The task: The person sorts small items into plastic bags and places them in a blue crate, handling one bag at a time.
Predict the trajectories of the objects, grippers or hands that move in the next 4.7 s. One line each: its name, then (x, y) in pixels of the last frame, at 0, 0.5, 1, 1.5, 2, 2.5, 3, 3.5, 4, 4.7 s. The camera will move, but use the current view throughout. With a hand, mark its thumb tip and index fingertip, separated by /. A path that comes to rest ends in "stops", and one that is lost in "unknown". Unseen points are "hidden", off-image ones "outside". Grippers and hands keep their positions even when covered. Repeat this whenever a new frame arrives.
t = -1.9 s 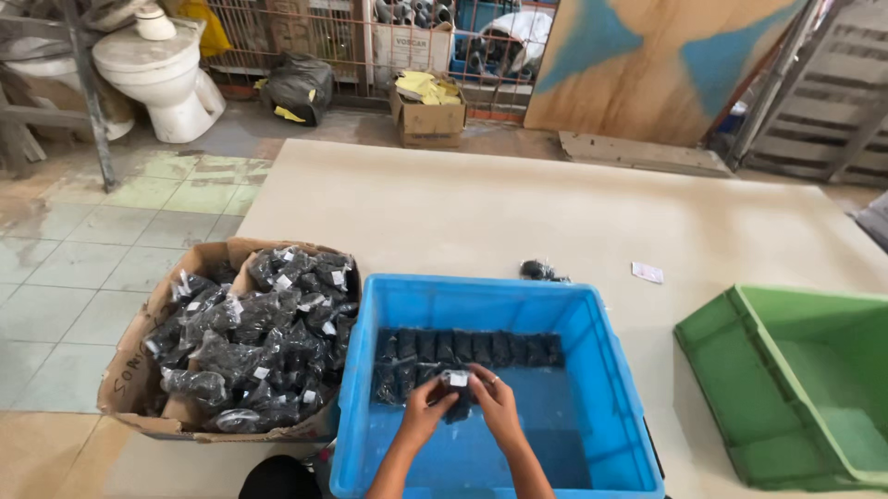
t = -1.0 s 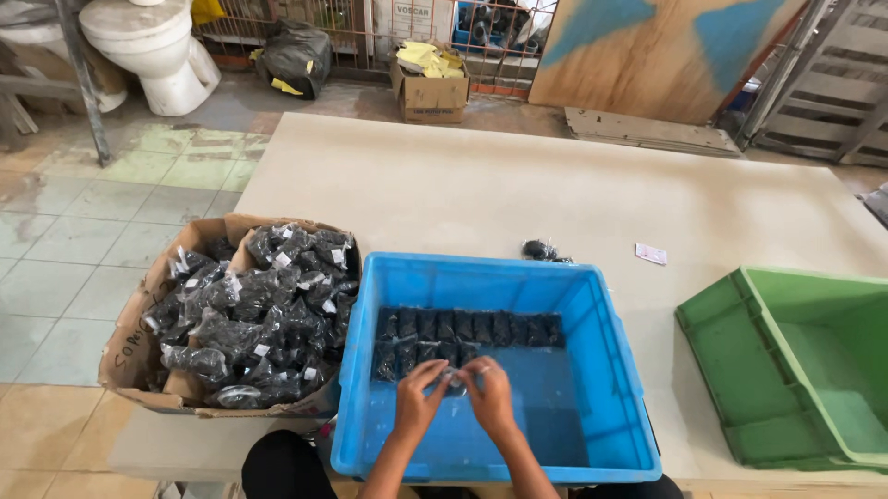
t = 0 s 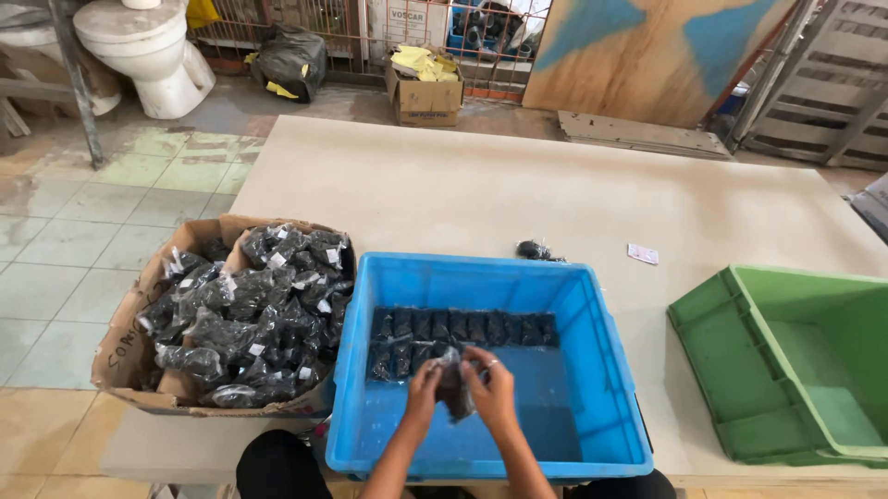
small plastic bag of black parts: (452, 385) (438, 385) (434, 392) (446, 405) (442, 401) (442, 374) (441, 384) (443, 384) (441, 355) (443, 360)
left hand: (442, 373)/(452, 370) (440, 362)/(447, 364) (436, 368)/(441, 386) (452, 378)/(453, 386) (435, 367)/(440, 374) (440, 375)/(448, 377) (434, 374)/(444, 384) (454, 388)/(440, 363) (445, 380)/(426, 352) (452, 392)/(449, 380)
right hand: (467, 373)/(467, 357) (450, 393)/(451, 366) (446, 386)/(448, 386) (463, 369)/(464, 384) (446, 386)/(444, 380) (451, 372)/(449, 373) (441, 377)/(441, 373) (451, 371)/(448, 372) (440, 387)/(448, 355) (440, 394)/(448, 358)

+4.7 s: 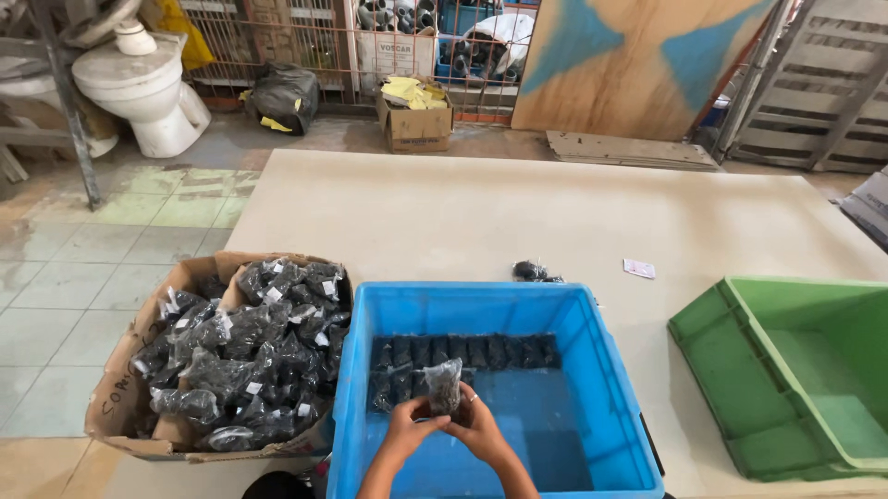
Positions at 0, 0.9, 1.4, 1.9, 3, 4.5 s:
small plastic bag of black parts: (443, 388) (456, 402) (455, 415) (449, 424) (478, 393) (462, 383)
left hand: (453, 421)/(450, 409) (463, 451)/(453, 408) (458, 416)/(455, 411) (459, 422)/(456, 414) (479, 424)/(482, 376) (472, 382)/(456, 364)
right hand: (441, 424)/(447, 386) (455, 435)/(453, 409) (455, 437)/(452, 415) (453, 415)/(461, 431) (474, 429)/(489, 369) (458, 388)/(475, 340)

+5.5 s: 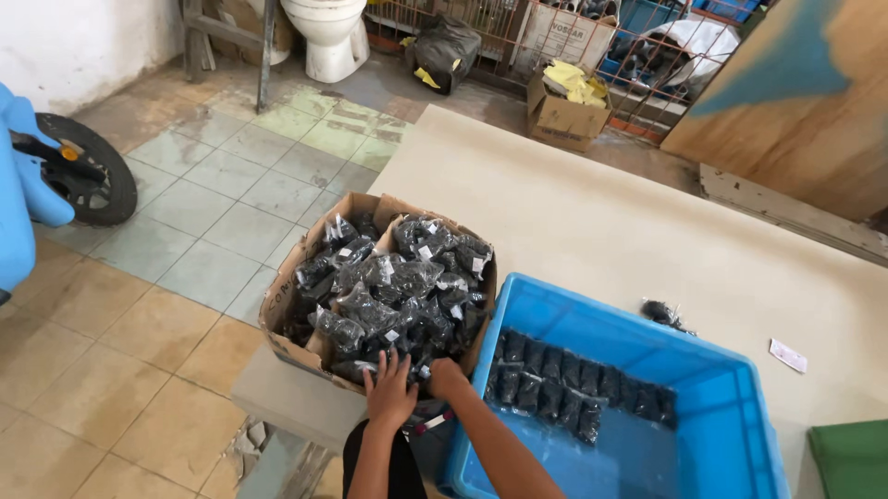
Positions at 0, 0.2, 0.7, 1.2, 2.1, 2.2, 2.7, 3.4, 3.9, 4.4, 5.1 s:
small plastic bag of black parts: (420, 373) (421, 373) (446, 359) (589, 399) (600, 444) (595, 446) (597, 436) (597, 437) (596, 437) stops
left hand: (420, 387)/(412, 359) (421, 394)/(414, 363) (453, 369)/(449, 347) (579, 403)/(580, 390) (612, 459)/(602, 440) (607, 462)/(597, 428) (602, 469)/(591, 447) (605, 457)/(596, 442) (603, 469)/(598, 444) (602, 437)/(591, 429) (602, 440)/(587, 435)
right hand: (426, 386)/(431, 373) (433, 386)/(436, 378) (462, 360)/(462, 356) (618, 419)/(611, 416) (604, 458)/(603, 426) (605, 451)/(596, 435) (612, 434)/(604, 430) (598, 445)/(598, 420) (606, 440)/(589, 431) (602, 439)/(597, 445) (580, 454)/(585, 422)

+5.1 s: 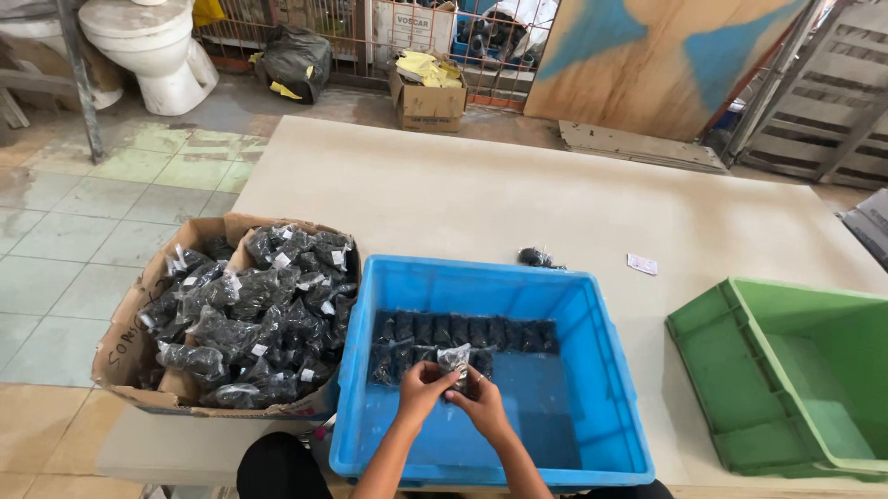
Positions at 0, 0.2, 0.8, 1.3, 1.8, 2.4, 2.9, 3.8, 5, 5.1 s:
small plastic bag of black parts: (455, 373) (456, 366) (435, 386) (438, 382) (441, 389) (446, 381) (434, 378) (433, 376) (435, 405) (439, 405)
left hand: (460, 378)/(449, 379) (457, 379)/(447, 370) (437, 367)/(439, 364) (439, 366)/(443, 365) (435, 371)/(438, 370) (446, 371)/(446, 368) (432, 366)/(436, 363) (401, 349)/(407, 380) (427, 374)/(442, 383) (433, 377)/(440, 367)
right hand: (446, 398)/(450, 369) (450, 390)/(461, 364) (457, 395)/(456, 377) (444, 398)/(444, 380) (440, 404)/(441, 390) (461, 400)/(455, 379) (454, 395)/(449, 404) (445, 418)/(440, 442) (473, 374)/(460, 375) (449, 377)/(444, 394)

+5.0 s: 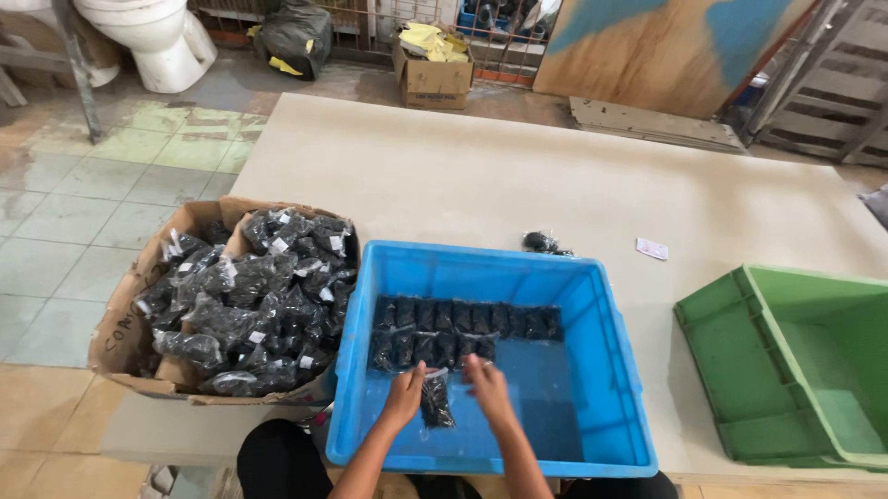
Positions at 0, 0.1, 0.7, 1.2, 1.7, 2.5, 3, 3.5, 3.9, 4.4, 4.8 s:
small plastic bag of black parts: (436, 398) (441, 398) (448, 396) (457, 381) (520, 352) (505, 355) stops
small plastic bag of black parts: (232, 383) (232, 383) (232, 383) (232, 383) (232, 383) (232, 383) (232, 383) (247, 378) (263, 367) (433, 362) (473, 386)
left hand: (428, 366)/(444, 374) (435, 369)/(442, 358) (449, 376)/(447, 384) (450, 355)/(448, 370) (529, 374)/(526, 351) (516, 394)/(502, 363) (403, 353)/(393, 318) (247, 388)/(248, 374) (263, 365)/(269, 364) (440, 349)/(441, 348) (479, 371)/(478, 368)
right hand: (476, 366)/(463, 367) (451, 369)/(446, 385) (461, 374)/(459, 381) (448, 400)/(471, 359) (507, 366)/(530, 331) (488, 357)/(511, 337) (391, 320)/(407, 291) (238, 400)/(234, 368) (268, 367)/(260, 355) (447, 361)/(448, 347) (494, 367)/(492, 380)

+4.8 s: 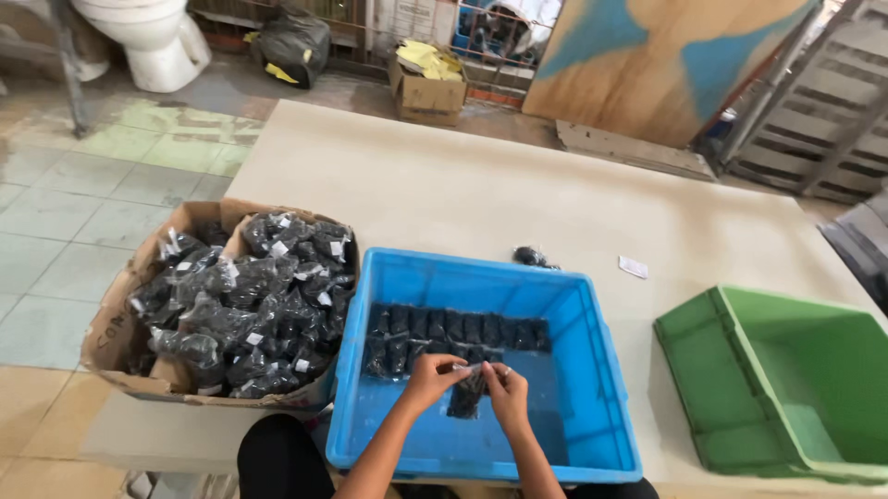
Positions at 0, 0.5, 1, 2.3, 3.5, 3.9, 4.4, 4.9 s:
small plastic bag of black parts: (468, 391) (462, 390) (452, 391) (451, 389) (460, 377) (456, 377) (447, 391) (440, 401)
left hand: (474, 377)/(472, 373) (461, 378)/(460, 383) (451, 371)/(452, 375) (456, 379)/(454, 385) (460, 411)/(449, 392) (460, 416)/(452, 409) (451, 390)/(448, 391) (446, 393)/(448, 397)
right hand: (487, 373)/(485, 386) (481, 372)/(476, 378) (465, 380)/(462, 374) (463, 380)/(464, 388) (466, 387)/(482, 369) (461, 388)/(459, 377) (447, 402)/(444, 387) (445, 406)/(440, 400)

